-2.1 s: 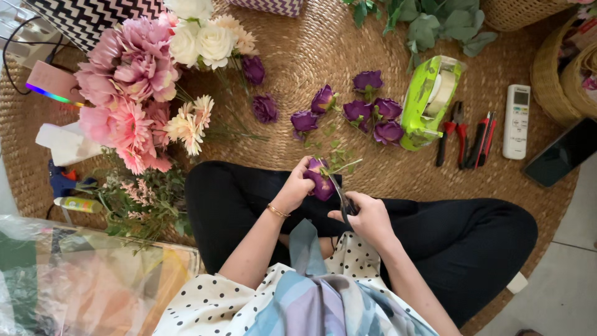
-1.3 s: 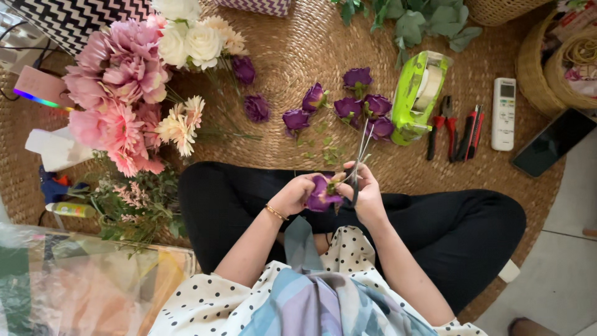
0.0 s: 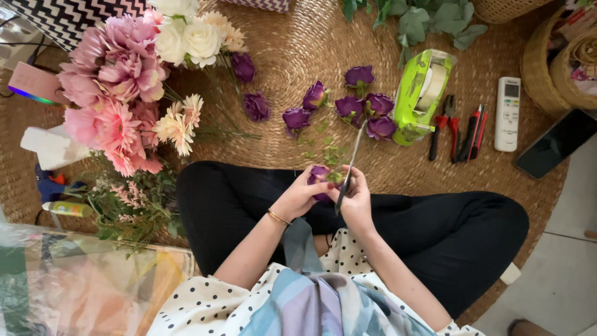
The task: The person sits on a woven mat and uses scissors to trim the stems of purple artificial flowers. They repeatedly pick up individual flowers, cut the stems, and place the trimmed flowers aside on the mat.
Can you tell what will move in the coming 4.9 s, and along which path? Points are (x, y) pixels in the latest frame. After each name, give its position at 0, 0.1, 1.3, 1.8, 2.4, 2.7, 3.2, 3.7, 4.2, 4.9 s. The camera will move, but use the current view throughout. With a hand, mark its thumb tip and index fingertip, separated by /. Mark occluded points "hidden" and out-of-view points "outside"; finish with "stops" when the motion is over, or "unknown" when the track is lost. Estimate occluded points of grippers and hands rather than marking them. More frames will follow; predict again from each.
black-handled scissors: (349, 173) (351, 173) (332, 194) (333, 187) (333, 188) (335, 187) (335, 188) (339, 190) (339, 190) (355, 178)
purple artificial rose: (322, 182) (323, 180) (304, 162) (311, 167) stops
left hand: (334, 184)/(329, 166) (337, 186)/(329, 163) (313, 167)/(300, 141) (320, 171)/(312, 145) (321, 173)/(313, 150) (322, 173)/(314, 151) (316, 169)/(309, 147) (316, 172)/(313, 151) (320, 177)/(318, 157) (313, 173)/(310, 145)
right hand: (325, 187)/(344, 166) (327, 185)/(346, 165) (324, 210)/(325, 192) (324, 206)/(329, 185) (321, 205)/(326, 188) (323, 205)/(328, 190) (326, 208)/(331, 189) (329, 210)/(332, 192) (330, 210)/(332, 192) (339, 192)/(345, 178)

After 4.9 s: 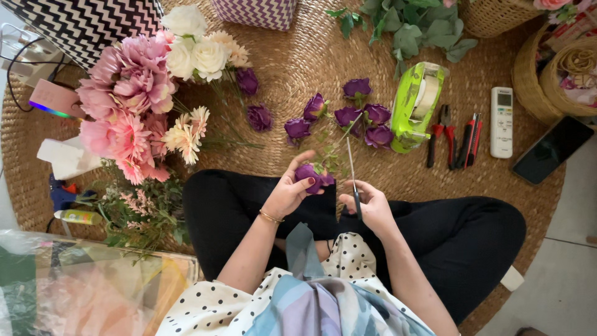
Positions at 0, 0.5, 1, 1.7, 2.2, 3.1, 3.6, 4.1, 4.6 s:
black-handled scissors: (354, 185) (351, 178) (346, 180) (343, 180) (344, 179) (351, 180) (362, 172) (355, 170) (339, 169)
purple artificial rose: (312, 177) (256, 120) (270, 90) (256, 95) stops
purple artificial rose: (298, 129) (298, 129) (298, 129) (298, 129) (291, 118) (292, 163) (290, 167) (296, 208) (286, 219)
left hand: (314, 179)/(311, 153) (260, 131)/(249, 112) (272, 96)/(280, 80) (298, 159)/(288, 157) (312, 147)/(315, 152) (328, 178)/(331, 179) (326, 183)/(329, 184) (296, 166)/(327, 175) (302, 200)/(320, 195)
right hand: (339, 198)/(346, 184) (335, 194)/(344, 180) (335, 197)/(344, 182) (331, 195)/(342, 181) (331, 195)/(343, 179) (330, 201)/(340, 180) (336, 195)/(347, 174) (347, 197)/(346, 168) (336, 195)/(328, 166)

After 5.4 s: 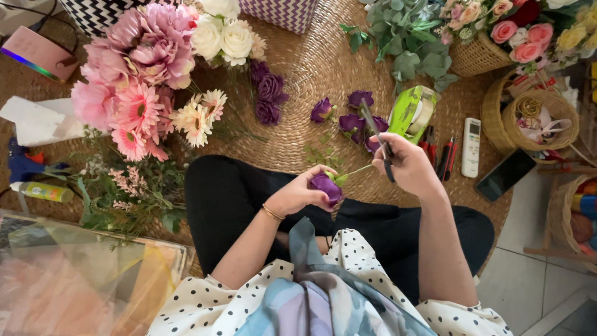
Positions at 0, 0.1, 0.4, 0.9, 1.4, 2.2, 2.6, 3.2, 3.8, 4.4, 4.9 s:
black-handled scissors: (381, 142) (382, 141) (367, 164) (343, 193) (345, 198) (340, 190) stops
purple artificial rose: (326, 189) (325, 185) (315, 169) (313, 167) (310, 166) (320, 173) (319, 174) (316, 165) (319, 167) (330, 177) (329, 174)
left hand: (332, 197)/(337, 173) (334, 195)/(331, 172) (324, 177)/(318, 162) (317, 168)/(313, 150) (321, 173)/(315, 153) (325, 179)/(324, 160) (323, 180)/(322, 159) (314, 170)/(314, 150) (314, 173)/(317, 150) (322, 175)/(328, 167) (323, 174)/(329, 168)
right hand: (372, 165)/(376, 137) (373, 163)/(376, 136) (350, 185)/(365, 157) (339, 214)/(344, 189) (341, 218)/(341, 196) (333, 209)/(341, 186) (332, 206)/(340, 186) (332, 208)/(339, 189) (330, 212)/(331, 196) stops

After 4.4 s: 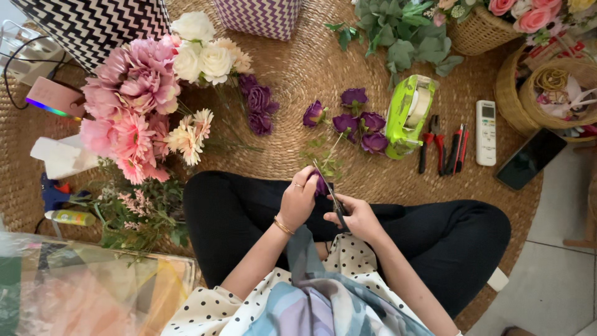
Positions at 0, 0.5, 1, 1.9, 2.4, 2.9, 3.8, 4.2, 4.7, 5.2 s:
purple artificial rose: (319, 184) (317, 182) (321, 184) (320, 184) (309, 177) (305, 172) (312, 183) (307, 177) (305, 176) (313, 186)
left hand: (311, 183)/(317, 175) (311, 182)/(317, 176) (313, 184)/(320, 178) (317, 183)/(324, 180) (308, 181)/(306, 170) (309, 175)/(302, 168) (317, 186)/(315, 170) (318, 177)/(312, 172) (305, 165)/(311, 173) (318, 178)/(315, 186)
right hand: (325, 217)/(328, 197) (324, 218)/(326, 200) (321, 217)/(325, 201) (328, 220)/(330, 207) (335, 212)/(336, 199) (332, 219)/(340, 207) (328, 217)/(340, 197) (330, 215)/(339, 201) (337, 219)/(345, 198) (331, 220)/(340, 201)

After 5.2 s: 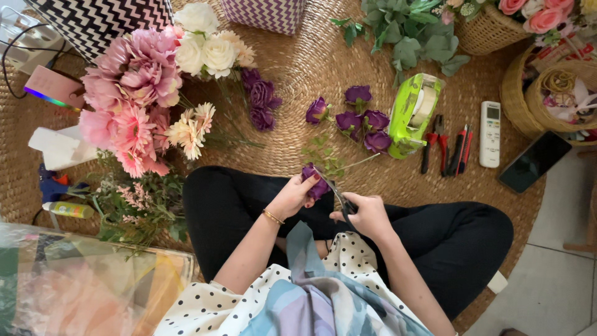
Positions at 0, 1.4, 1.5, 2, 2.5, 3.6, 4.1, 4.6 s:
black-handled scissors: (340, 198) (348, 189) (353, 187) (370, 176) (360, 187) (344, 192) (338, 188) (354, 178)
purple artificial rose: (314, 183) (307, 171) (307, 171) (319, 182) (317, 182) (269, 97) (262, 87) (255, 77)
left hand: (319, 175)/(316, 183) (315, 172)/(308, 163) (316, 172)/(307, 159) (324, 189)/(323, 165) (322, 189)/(323, 166) (290, 108)/(277, 97) (270, 84)/(258, 66) (322, 120)/(322, 115)
right hand: (331, 218)/(341, 199) (337, 205)/(344, 193) (337, 201)/(345, 187) (346, 193)/(356, 172) (331, 205)/(345, 177) (327, 198)/(341, 179) (324, 197)/(335, 180) (339, 187)/(350, 172)

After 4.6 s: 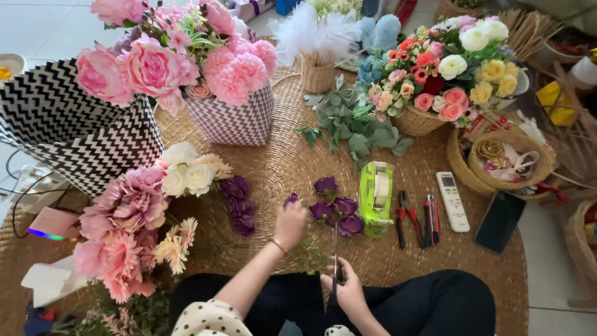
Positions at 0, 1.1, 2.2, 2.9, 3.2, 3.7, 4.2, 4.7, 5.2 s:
black-handled scissors: (336, 264) (346, 261) (358, 240) (389, 221) (388, 224) (387, 224) (386, 224) (361, 239) (360, 247)
purple artificial rose: (292, 201) (269, 237) (299, 276) (297, 209) stops
purple artificial rose: (351, 225) (351, 225) (351, 225) (351, 225) (351, 225) (351, 225) (345, 222) (251, 238) (238, 249)
left hand: (297, 212)/(297, 208) (267, 228)/(268, 233) (292, 255)/(294, 252) (317, 268)/(309, 277) (309, 252)/(313, 252) (333, 268)/(333, 268) (328, 245)/(328, 243) (281, 260)/(282, 260) (279, 259)/(278, 260)
right hand: (323, 276)/(332, 258) (327, 271)/(343, 253) (350, 262)/(363, 237) (375, 234)/(389, 222) (373, 236)/(387, 223) (372, 238)/(387, 224) (374, 241)/(387, 226) (359, 257)/(370, 243) (318, 260)/(317, 243)

